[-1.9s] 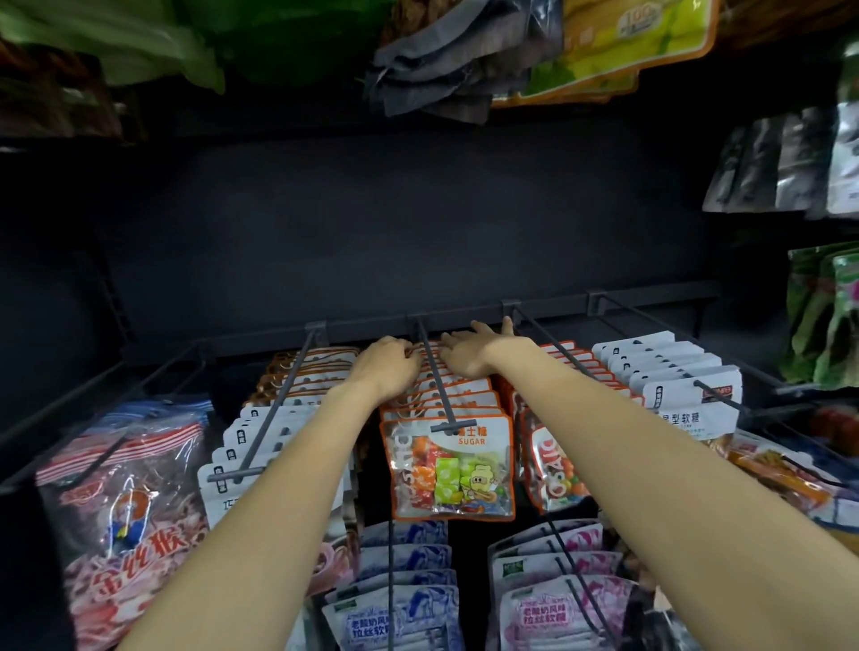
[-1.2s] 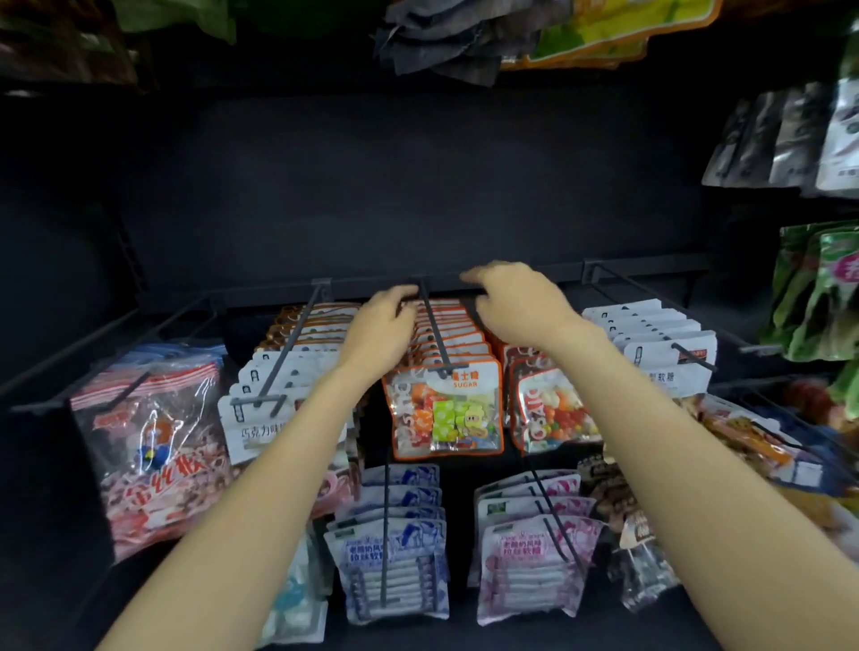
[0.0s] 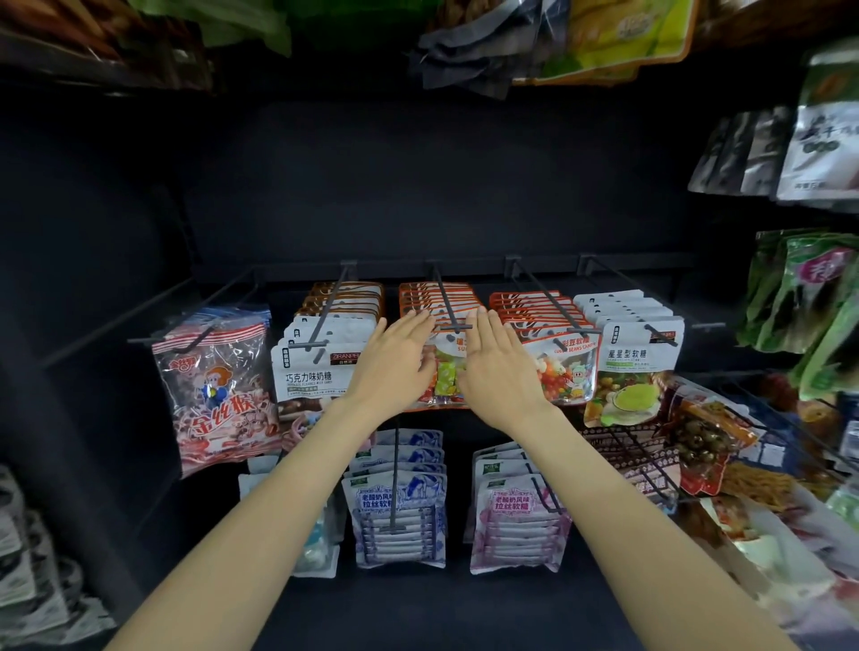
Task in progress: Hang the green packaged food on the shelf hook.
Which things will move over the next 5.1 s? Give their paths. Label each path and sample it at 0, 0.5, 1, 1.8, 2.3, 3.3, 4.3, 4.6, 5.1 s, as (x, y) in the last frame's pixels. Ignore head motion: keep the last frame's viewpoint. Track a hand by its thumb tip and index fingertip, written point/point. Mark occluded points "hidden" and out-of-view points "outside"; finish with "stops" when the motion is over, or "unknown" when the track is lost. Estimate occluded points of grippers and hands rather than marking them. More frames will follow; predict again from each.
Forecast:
white chocolate milk candy bags: (319, 373) (319, 373) (319, 385) (322, 385) (324, 389) stops
left hand: (432, 346)/(433, 304) (286, 303)/(306, 292) (292, 368)/(300, 340) (309, 312)/(316, 309) (315, 309)/(324, 310) (320, 323)/(323, 324) (321, 316)/(322, 314) (323, 314)/(325, 312) (306, 266)/(320, 271)
right hand: (463, 355)/(473, 305) (456, 305)/(440, 283) (352, 371)/(339, 333) (343, 315)/(334, 318) (353, 308)/(341, 313) (350, 315)/(332, 319) (345, 307)/(342, 309) (340, 313)/(341, 306) (374, 267)/(364, 261)

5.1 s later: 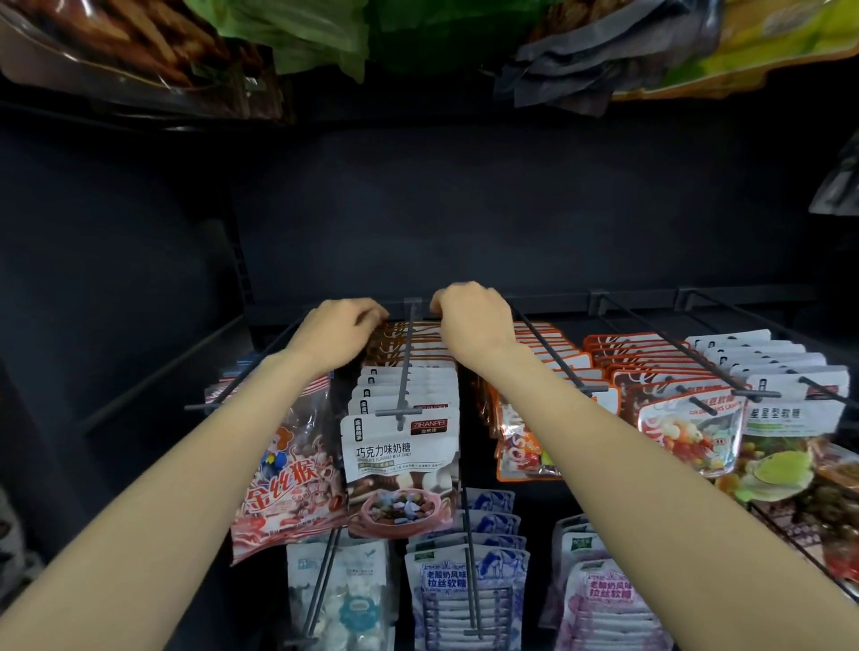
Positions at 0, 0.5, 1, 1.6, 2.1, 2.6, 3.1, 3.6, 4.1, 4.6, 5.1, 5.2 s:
brown candy bags: (407, 342) (411, 338) (412, 341) (412, 343) (413, 344) (410, 345) (410, 345) (411, 348) (410, 348) (389, 359) stops
left hand: (378, 308)/(390, 312) (389, 345)/(406, 339) (392, 326)/(405, 324) (385, 335)/(395, 317) (393, 337)/(406, 326) (391, 329)/(400, 342) (395, 325)/(400, 317) (404, 331)/(399, 314) (402, 329)/(397, 313) (331, 269)/(355, 255) (263, 372)/(288, 345) (323, 338)/(345, 316)
right hand: (455, 308)/(440, 301) (427, 361)/(424, 355) (426, 341)/(436, 351) (435, 337)/(431, 342) (434, 340)/(429, 341) (429, 328)/(432, 336) (426, 333)/(430, 334) (418, 330)/(432, 315) (420, 332)/(438, 315) (452, 274)/(430, 260) (408, 353)/(383, 342) (447, 301)/(421, 292)

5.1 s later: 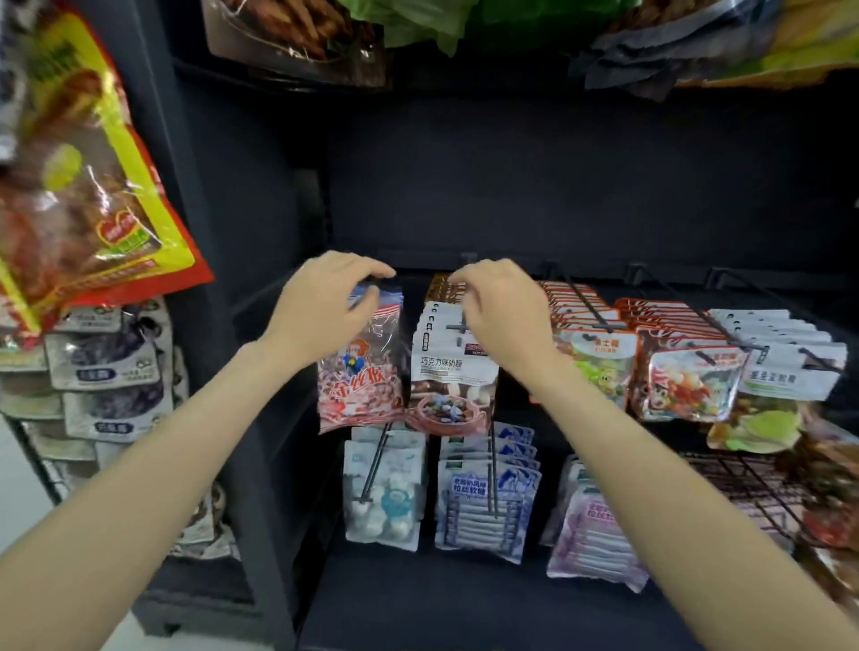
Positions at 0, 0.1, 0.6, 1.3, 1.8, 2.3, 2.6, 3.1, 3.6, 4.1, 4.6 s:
brown candy bags: (446, 290) (446, 290) (466, 290) (465, 292) (466, 292) (465, 293) stops
left hand: (372, 284)/(388, 269) (413, 266)/(429, 253) (438, 271)/(442, 262) (440, 272)/(443, 265) (440, 271)/(443, 264) (443, 272)/(443, 266) (445, 271)/(444, 263) (426, 204)/(443, 195) (327, 315)/(342, 295) (348, 302)/(344, 288) (343, 274)/(350, 276)
right hand: (475, 285)/(455, 275) (507, 250)/(485, 242) (498, 267)/(482, 268) (495, 267)/(488, 273) (491, 266)/(492, 277) (494, 271)/(491, 276) (495, 269)/(492, 273) (464, 213)/(454, 214) (376, 311)/(373, 297) (385, 265)/(384, 264) (386, 267)/(391, 265)

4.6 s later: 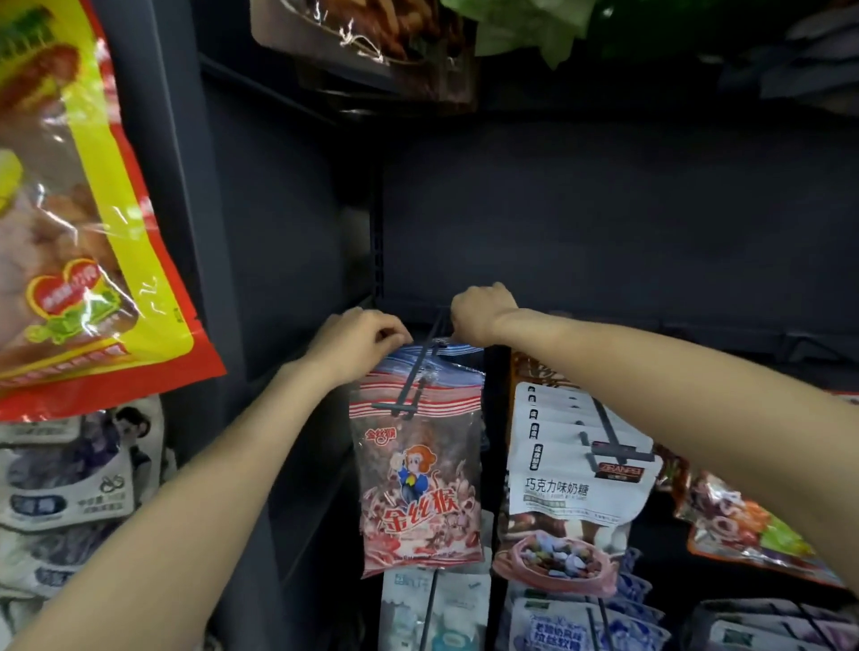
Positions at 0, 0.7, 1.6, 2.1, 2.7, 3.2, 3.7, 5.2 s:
left hand: (402, 338)/(410, 341) (422, 325)/(428, 322) (407, 364)/(415, 365) (414, 364)/(416, 375) (412, 370)/(414, 372) (406, 358)/(412, 355) (400, 372)/(408, 370) (368, 388)/(385, 380)
right hand: (453, 327)/(459, 325) (453, 346)/(457, 340) (434, 367)/(443, 367) (439, 371)/(446, 374) (444, 367)/(442, 366) (444, 361)/(444, 356) (446, 366)/(442, 361) (446, 384)/(451, 384)

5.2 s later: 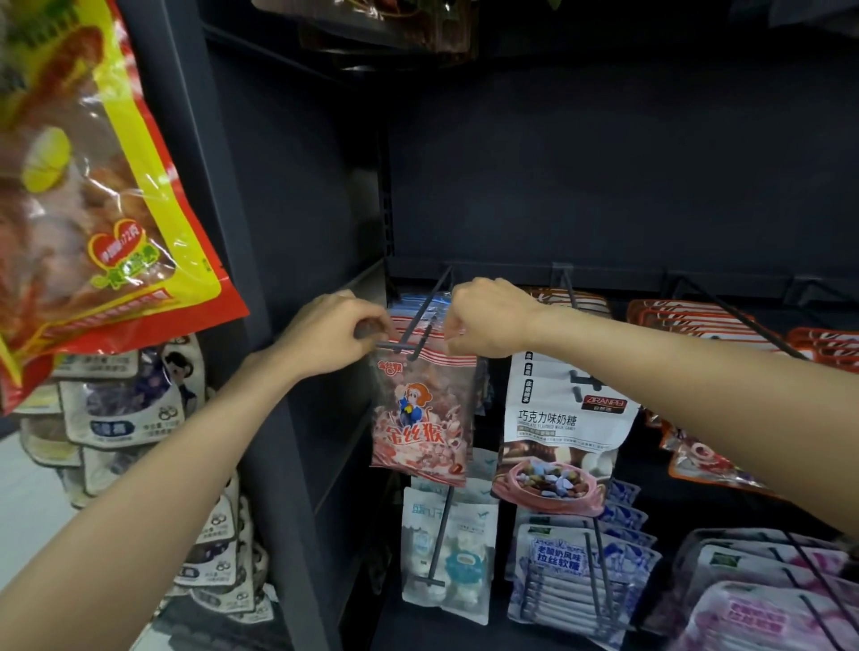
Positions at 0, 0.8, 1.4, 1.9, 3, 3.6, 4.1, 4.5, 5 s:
red monkey candy bags: (423, 403) (421, 399) (424, 409) (424, 416) (414, 410) (427, 429) stops
white and teal candy bags: (448, 550) (448, 550) (448, 550) (448, 550) (448, 550) (453, 537) (449, 534) (451, 537) (440, 531)
left hand: (380, 338)/(394, 330) (379, 288)/(399, 277) (414, 317)/(414, 292) (372, 315)/(389, 296) (393, 425)/(380, 366) (442, 567)/(436, 540) (434, 560)/(440, 545) (431, 558)/(435, 543) (559, 544)/(567, 516)
right hand: (450, 332)/(455, 333) (460, 290)/(463, 299) (419, 326)/(445, 300) (462, 322)/(454, 301) (445, 436)/(439, 398) (480, 548)/(462, 512) (466, 498)/(458, 477) (464, 499)/(463, 473) (667, 568)/(645, 551)

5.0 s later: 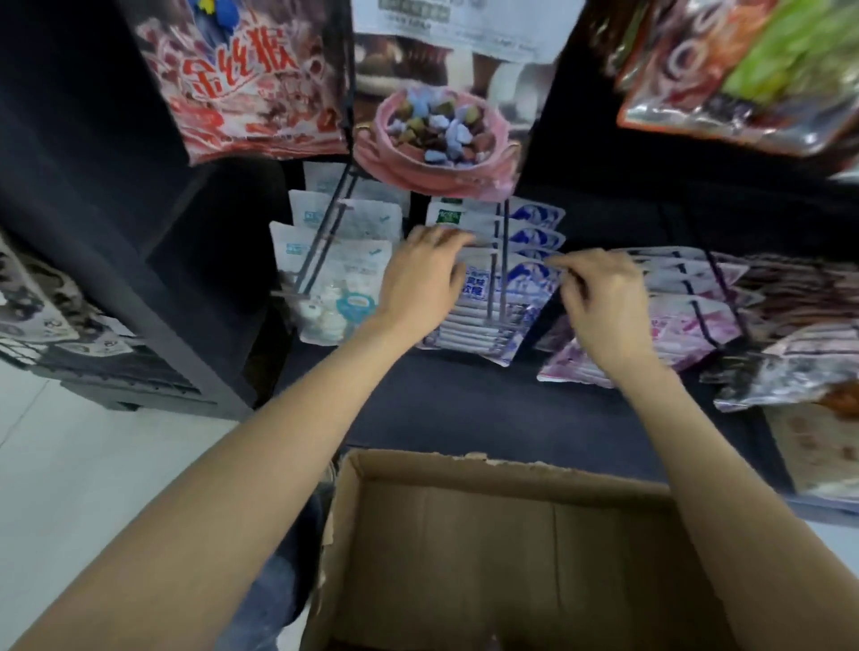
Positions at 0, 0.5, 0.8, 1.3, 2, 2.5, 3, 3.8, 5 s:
blue and white candy bags: (494, 289) (493, 284) (485, 301) (492, 284) (481, 292) (524, 278) stops
pink and white candy bags: (664, 322) (664, 322) (664, 322) (664, 322) (664, 322) (664, 322) (669, 333) (660, 340) (660, 343)
left hand: (457, 262)/(470, 235) (475, 264)/(470, 261) (483, 267)/(480, 261) (490, 263)/(485, 257) (485, 224)/(475, 191) (606, 274)/(616, 258) (674, 295)/(678, 285) (691, 280)/(689, 270) (690, 245)/(685, 228)
right hand: (570, 278)/(551, 265) (511, 274)/(506, 272) (517, 237)/(513, 235) (510, 229)/(496, 235) (516, 227)/(532, 199) (681, 259)/(656, 242) (718, 314)/(710, 297) (715, 258)/(702, 243) (732, 281)/(723, 260)

